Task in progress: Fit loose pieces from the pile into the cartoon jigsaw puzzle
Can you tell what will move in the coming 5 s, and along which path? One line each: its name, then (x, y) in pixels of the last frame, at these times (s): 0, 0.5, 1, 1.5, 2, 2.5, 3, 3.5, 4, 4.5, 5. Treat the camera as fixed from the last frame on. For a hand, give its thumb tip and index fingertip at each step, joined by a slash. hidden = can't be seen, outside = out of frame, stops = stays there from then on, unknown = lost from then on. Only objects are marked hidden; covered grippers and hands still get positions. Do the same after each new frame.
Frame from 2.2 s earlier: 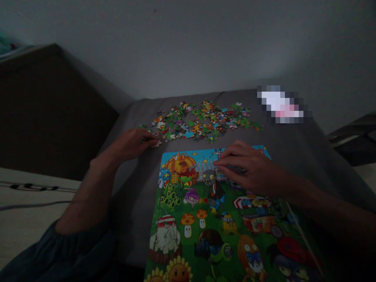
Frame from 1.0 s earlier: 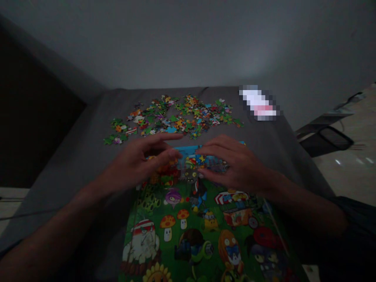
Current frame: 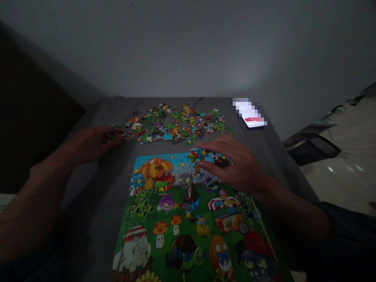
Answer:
blue puzzle piece with yellow star: (196, 156) (197, 156) (180, 176) (135, 172) (133, 185) (136, 183) (136, 184) (137, 185) (136, 186) (135, 187) (134, 184)
left hand: (124, 140)/(124, 135) (126, 135)/(124, 133) (182, 180)/(188, 157) (141, 173)/(142, 172) (137, 184)/(139, 186) (142, 176)/(147, 177) (143, 179)/(148, 180) (143, 182)/(144, 182) (141, 186)/(134, 180) (143, 189)/(133, 181) (124, 145)/(120, 143)
right hand: (198, 164)/(195, 150) (198, 165)/(193, 150) (190, 180)/(174, 169) (200, 172)/(184, 166) (200, 174)/(186, 169) (200, 174)/(186, 170) (199, 174)/(187, 170) (198, 175)/(187, 172) (199, 175)/(188, 174) stops

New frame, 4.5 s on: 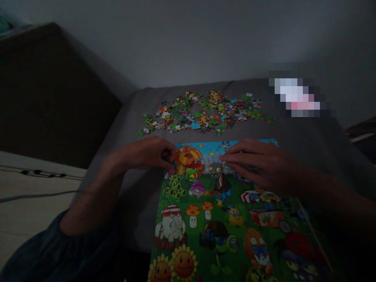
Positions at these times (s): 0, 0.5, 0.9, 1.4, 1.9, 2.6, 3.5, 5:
purple and green puzzle piece: hidden hidden hidden (143, 125) (144, 125) (203, 180) (199, 190) (199, 191)
left hand: (175, 172)/(166, 165) (156, 131)/(153, 130) (148, 133)/(149, 127) (150, 131)/(149, 124) (150, 111)/(151, 120) (202, 181)/(204, 186) (196, 195)/(202, 193) (191, 192)/(203, 194)

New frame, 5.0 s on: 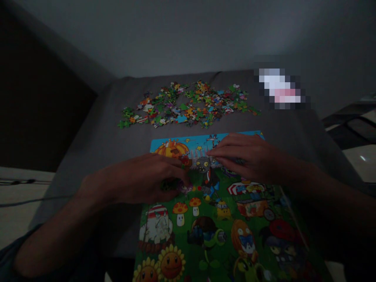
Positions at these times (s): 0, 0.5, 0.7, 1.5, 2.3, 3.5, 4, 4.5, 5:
green and white puzzle piece: hidden hidden hidden hidden (156, 118) (205, 155) (210, 149) (211, 147) (214, 175)
left hand: (177, 190)/(190, 191) (176, 190)/(188, 192) (175, 191)/(187, 191) (176, 189)/(185, 190) (158, 119)/(153, 115) (198, 163)/(193, 152) (185, 150)/(188, 150) (181, 143)/(181, 144) (184, 153)/(186, 152)
right hand: (218, 159)/(207, 160) (218, 159)/(207, 160) (218, 160)/(208, 160) (218, 160)/(207, 160) (215, 158)/(204, 155) (212, 161)/(195, 151) (214, 157)/(204, 147) (215, 157)/(206, 146) (217, 169)/(208, 165)

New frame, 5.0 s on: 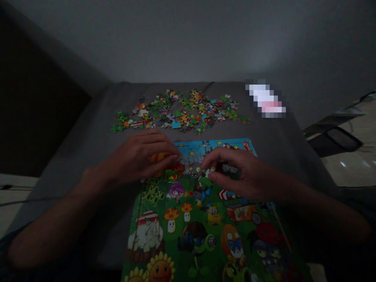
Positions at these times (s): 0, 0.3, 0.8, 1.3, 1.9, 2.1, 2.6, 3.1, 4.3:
green and white puzzle piece: (205, 180) (193, 206) (186, 209) (184, 212) (182, 220) (182, 219) (181, 220) (185, 217) (185, 217)
left hand: (177, 158)/(179, 157) (178, 162)/(183, 161) (178, 163)/(183, 162) (179, 163)/(183, 163) (178, 164)/(182, 165) (179, 164)/(182, 165) (178, 161)/(181, 162) (141, 119)/(143, 115) (166, 130)/(155, 130)
right hand: (208, 175)/(200, 170) (195, 214)/(184, 207) (191, 220)/(177, 210) (191, 221)/(176, 209) (185, 230)/(179, 231) (182, 231)/(177, 230) (179, 230)/(175, 231) (195, 191)/(189, 189) (199, 167)/(188, 143)

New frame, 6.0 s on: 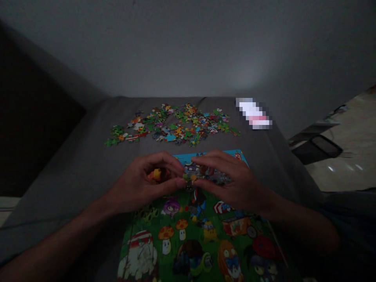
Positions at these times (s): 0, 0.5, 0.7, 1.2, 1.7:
gray, white and yellow puzzle piece: (191, 173) (190, 174) (189, 174) (188, 177) (213, 185)
left hand: (185, 180)/(180, 176) (181, 182)/(189, 168) (181, 182)/(190, 168) (181, 182)/(190, 170) (164, 157)/(172, 153)
right hand: (195, 182)/(189, 164) (194, 187)/(183, 167) (194, 186)/(183, 167) (194, 186)/(189, 169) (218, 189)/(212, 183)

